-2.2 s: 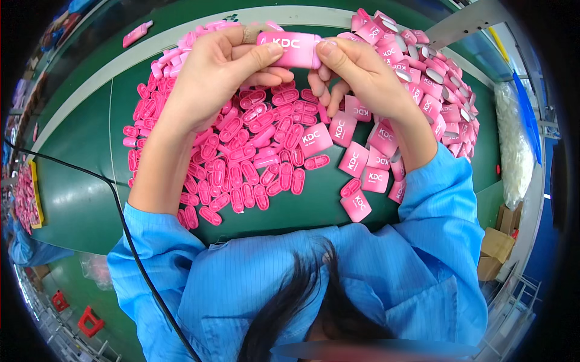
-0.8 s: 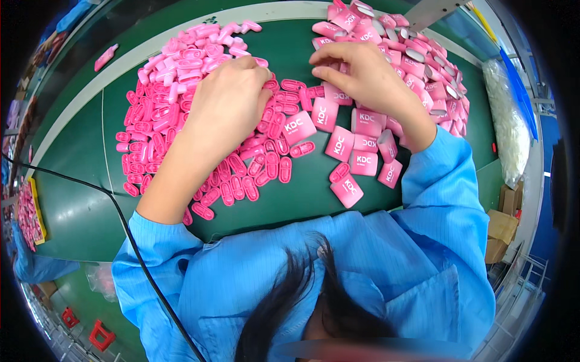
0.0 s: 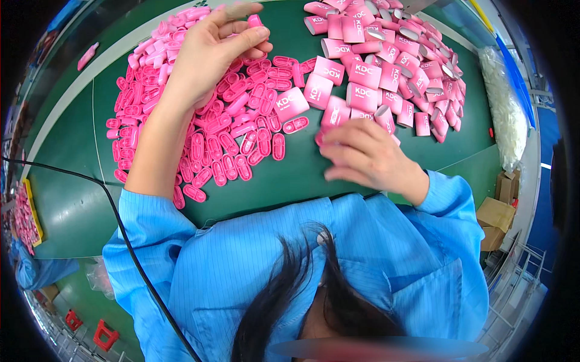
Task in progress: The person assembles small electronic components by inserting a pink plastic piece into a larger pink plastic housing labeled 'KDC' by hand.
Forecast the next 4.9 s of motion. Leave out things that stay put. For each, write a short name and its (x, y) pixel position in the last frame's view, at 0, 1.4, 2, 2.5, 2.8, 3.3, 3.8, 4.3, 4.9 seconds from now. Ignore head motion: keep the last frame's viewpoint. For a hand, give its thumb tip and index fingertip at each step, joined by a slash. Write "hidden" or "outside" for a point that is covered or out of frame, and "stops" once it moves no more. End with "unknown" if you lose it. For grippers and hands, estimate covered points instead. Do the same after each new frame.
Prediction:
pink KDC housing: (291, 104) (269, 20) (241, 16) outside outside (229, 1) (231, 3) (240, 6) (241, 11)
dark pink oval end cap: (256, 22) (245, 23) (218, 19) (196, 13) (183, 10) (209, 14) (211, 20) (216, 25) (223, 32)
light pink mouthpiece: hidden hidden hidden hidden (236, 8) outside outside outside outside
left hand: (258, 30)/(262, 20) (251, 34)/(243, 19) (228, 22)/(227, 8) (181, 8)/(189, 0) (190, 9)/(195, 5) (222, 12)/(227, 5) (228, 22)/(225, 7) (234, 29)/(229, 13) (241, 34)/(237, 18)
right hand: (335, 178)/(328, 153) (275, 28)/(267, 16) (288, 51)/(292, 32) (266, 22)/(264, 8) (245, 18)/(240, 6) outside (269, 4)/outside (272, 14)/(266, 10) (278, 23)/(269, 18)

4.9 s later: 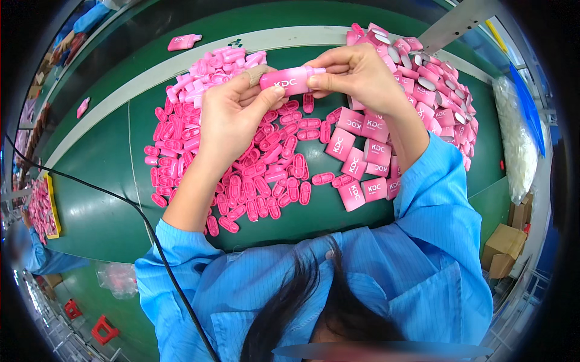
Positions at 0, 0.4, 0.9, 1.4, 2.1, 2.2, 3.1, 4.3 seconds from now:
pink KDC housing: (285, 81) (282, 80) (269, 53) (217, 32) stops
pink KDC housing: (351, 121) (351, 121) (351, 121) (351, 121) (319, 94) (304, 73) (296, 72) (274, 58)
dark pink oval end cap: (262, 83) (262, 80) (257, 56) hidden hidden hidden hidden hidden
dark pink oval end cap: hidden hidden hidden hidden (282, 76) (276, 69) (272, 72) (251, 61)
dark pink oval end cap: hidden hidden hidden hidden (314, 60) (301, 37) (338, 41) (338, 41)
light pink mouthpiece: (314, 76) (314, 73) (295, 43) (232, 25) stops
left hand: (279, 89)/(275, 69) (277, 86)/(277, 69) (266, 69)/(251, 46) (291, 84)/(301, 76) (284, 81)/(287, 61) (278, 78)/(277, 57) (293, 90)/(282, 66) (263, 66)/(262, 48)
right hand: (312, 80)/(303, 71) (314, 77)/(305, 68) (295, 41)/(293, 38) (325, 29)/(323, 20) (327, 101)/(323, 81) (312, 84)/(305, 69) (304, 82)/(301, 60) (300, 81)/(297, 68)

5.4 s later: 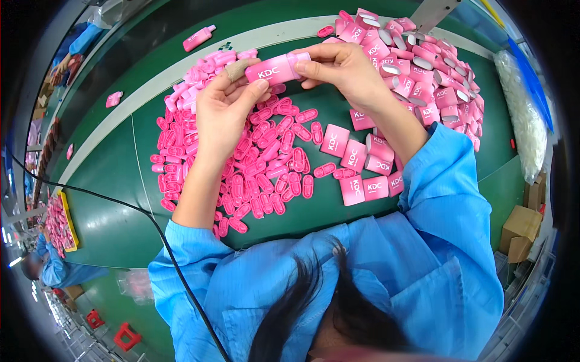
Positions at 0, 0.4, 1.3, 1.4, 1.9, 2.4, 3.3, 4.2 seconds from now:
pink KDC housing: (270, 71) (271, 76) (269, 89) (268, 90) (267, 89) (266, 89) (266, 16) (199, 47)
pink KDC housing: hidden hidden hidden hidden hidden hidden (334, 66) (284, 69)
dark pink oval end cap: (248, 76) (248, 80) (248, 94) (248, 95) (248, 94) (246, 93) hidden hidden
light pink mouthpiece: (298, 62) (298, 66) (296, 79) (296, 77) (296, 77) (296, 76) (286, 11) (262, 18)
left hand: (262, 83)/(258, 62) (266, 82)/(263, 63) (276, 88)/(271, 79) (277, 88)/(271, 79) (277, 86)/(273, 78) (275, 86)/(271, 76) (289, 110)/(296, 98) (264, 83)/(267, 74)
right hand: (298, 66)/(291, 58) (297, 68)/(287, 61) (297, 80)/(290, 71) (296, 81)/(289, 72) (296, 79)/(288, 72) (295, 79)/(286, 70) (285, 5)/outside (286, 75)/(279, 60)

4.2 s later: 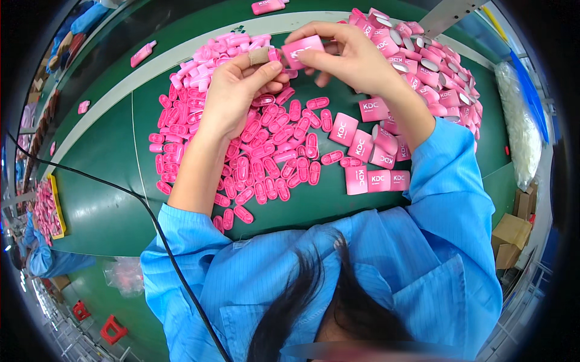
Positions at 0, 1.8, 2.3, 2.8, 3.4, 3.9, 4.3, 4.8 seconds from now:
pink KDC housing: (304, 52) (298, 61) (245, 35) (229, 46) (267, 66) (267, 69) (272, 73) (272, 74)
dark pink oval end cap: (274, 56) (278, 63) (238, 52) hidden hidden (254, 76) (259, 79) (260, 80)
light pink mouthpiece: hidden hidden hidden (300, 92) (288, 49) (298, 53) (303, 61) (303, 61)
left hand: (278, 66)/(280, 58) (289, 73)/(281, 59) (228, 36)/(243, 32) (236, 46)/(243, 38) (270, 59)/(271, 45) (282, 63)/(282, 51) (292, 71)/(285, 53) (292, 74)/(285, 56)
right hand: (302, 60)/(295, 44) (305, 70)/(297, 53) (253, 32)/(256, 20) (301, 90)/(302, 81) (291, 51)/(290, 42) (299, 55)/(293, 46) (304, 65)/(297, 54) (303, 65)/(295, 55)

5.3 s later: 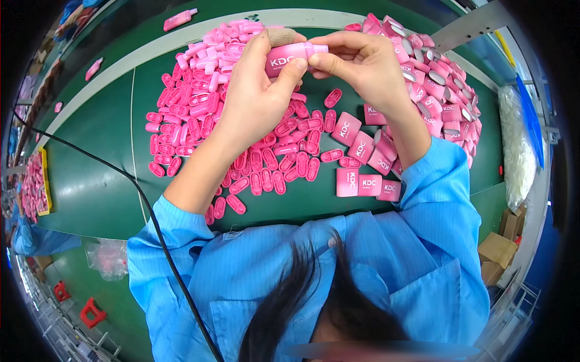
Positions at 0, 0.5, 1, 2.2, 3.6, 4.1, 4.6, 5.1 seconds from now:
pink KDC housing: (286, 60) (293, 8) (221, 9) stops
pink KDC housing: (346, 129) (346, 129) (346, 129) (321, 49) (284, 57) (238, 36) (297, 60) (297, 61)
dark pink oval end cap: (268, 64) (278, 14) hidden hidden hidden hidden hidden hidden
dark pink oval end cap: (333, 98) (333, 98) (330, 90) (296, 50) (266, 63) (268, 64) (271, 65) (273, 67)
light pink mouthpiece: (315, 52) (311, 3) hidden (241, 4) stops
light pink mouthpiece: hidden hidden hidden hidden hidden (278, 36) (321, 49) (321, 55)
left hand: (303, 63)/(299, 43) (293, 37)/(283, 4) (319, 92)/(326, 82) (296, 58)/(297, 45) (298, 53)/(297, 40) (245, 24)/(250, 19) (304, 61)/(301, 47) (308, 64)/(301, 47)
right hand: (315, 54)/(308, 46) (309, 3)/(311, 9) (354, 91)/(359, 75) (320, 55)/(318, 40) (306, 66)/(313, 44) (278, 44)/(278, 28) (323, 49)/(312, 41) (318, 59)/(312, 49)

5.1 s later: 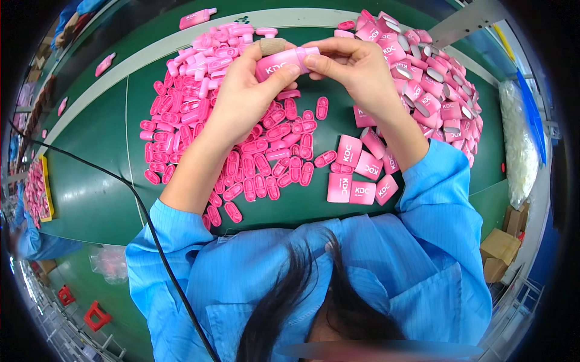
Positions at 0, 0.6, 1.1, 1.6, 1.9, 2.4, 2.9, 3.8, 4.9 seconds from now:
pink KDC housing: (278, 65) (283, 79) (283, 63) (283, 1) (274, 5) stops
pink KDC housing: hidden hidden hidden (362, 85) (362, 85) (360, 83) (309, 54) (276, 60) (273, 64)
dark pink oval end cap: (259, 71) (266, 81) (271, 63) (268, 1) hidden hidden hidden hidden hidden
dark pink oval end cap: (322, 108) (322, 108) (322, 108) (309, 91) (300, 80) (284, 58) (285, 54) (257, 64) (253, 70)
light pink mouthpiece: (308, 56) (313, 70) (312, 55) outside stops
left hand: (296, 66)/(290, 49) (303, 78)/(297, 60) (308, 64)/(280, 21) (328, 109)/(325, 97) (304, 84)/(309, 70) (284, 64)/(285, 51) (286, 62)/(287, 50) (285, 59)/(287, 40) (290, 62)/(286, 45)
right hand: (307, 60)/(302, 50) (312, 74)/(307, 64) (310, 57)/(305, 45) outside (317, 49)/(313, 40) (365, 85)/(353, 69) (312, 60)/(309, 43) (292, 65)/(291, 50) (303, 48)/(298, 34)

